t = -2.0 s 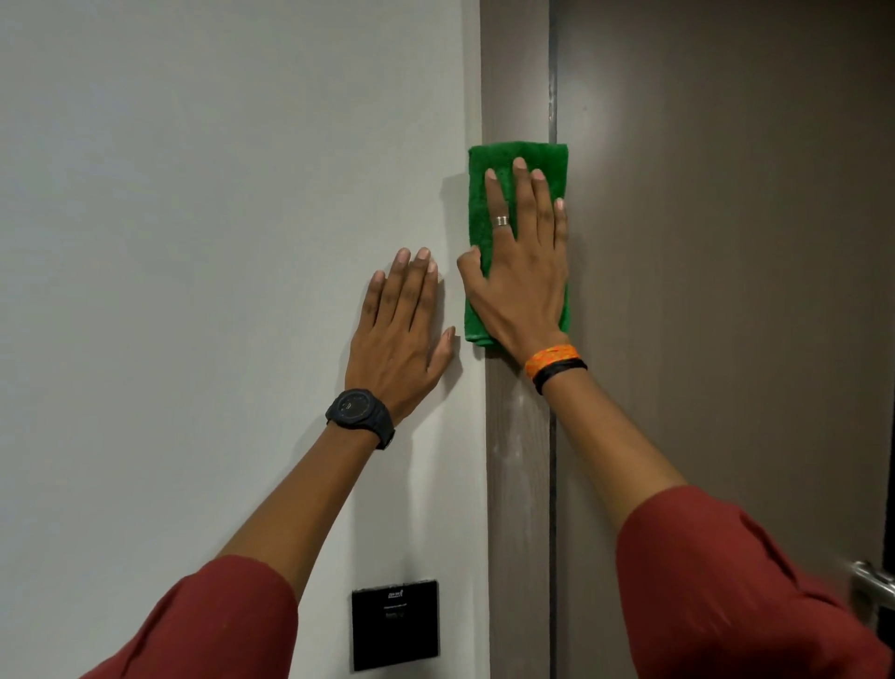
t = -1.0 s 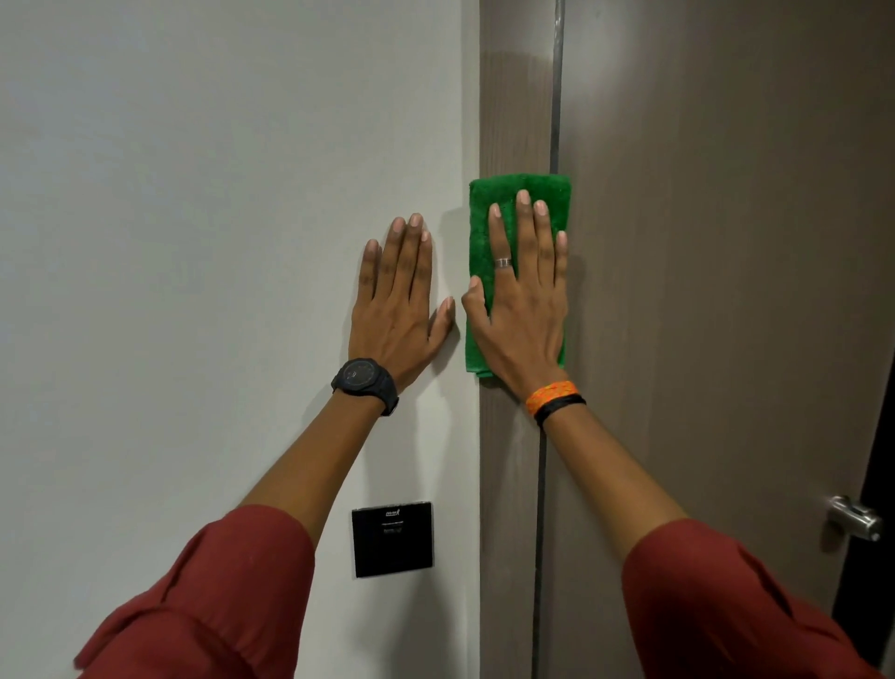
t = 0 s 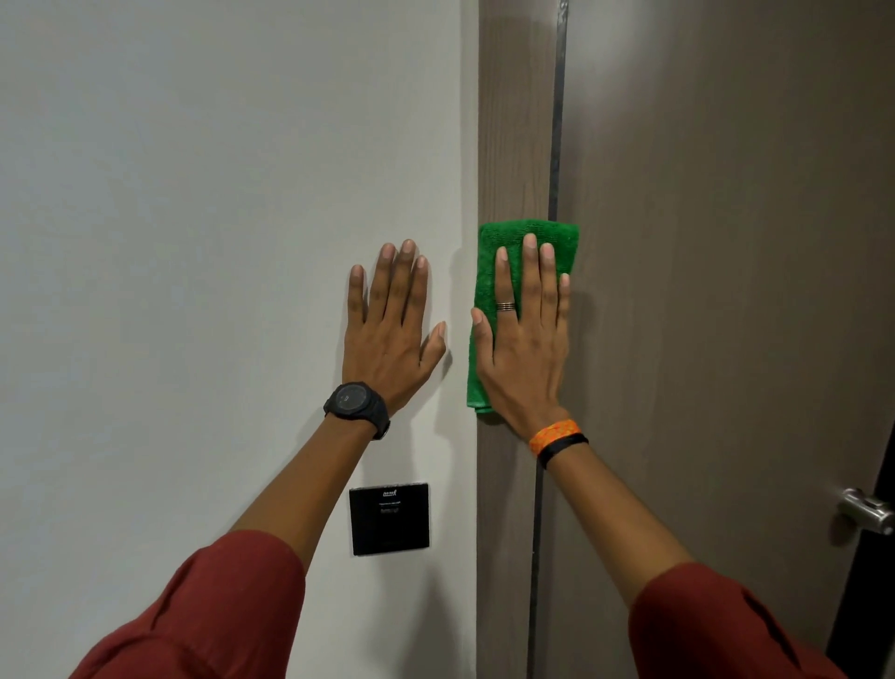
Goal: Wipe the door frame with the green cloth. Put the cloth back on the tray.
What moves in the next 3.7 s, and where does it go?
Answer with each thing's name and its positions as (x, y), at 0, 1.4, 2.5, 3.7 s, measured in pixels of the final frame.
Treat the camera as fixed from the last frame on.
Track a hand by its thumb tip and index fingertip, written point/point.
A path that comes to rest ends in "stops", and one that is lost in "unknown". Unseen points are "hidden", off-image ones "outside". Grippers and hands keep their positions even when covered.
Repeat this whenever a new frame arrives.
green cloth: (522, 316) (515, 479) (516, 509) outside
left hand: (436, 318)/(413, 256) (431, 417)/(418, 365) (435, 458)/(425, 400) outside
right hand: (485, 304)/(517, 249) (481, 471)/(507, 432) (510, 498)/(502, 469) outside

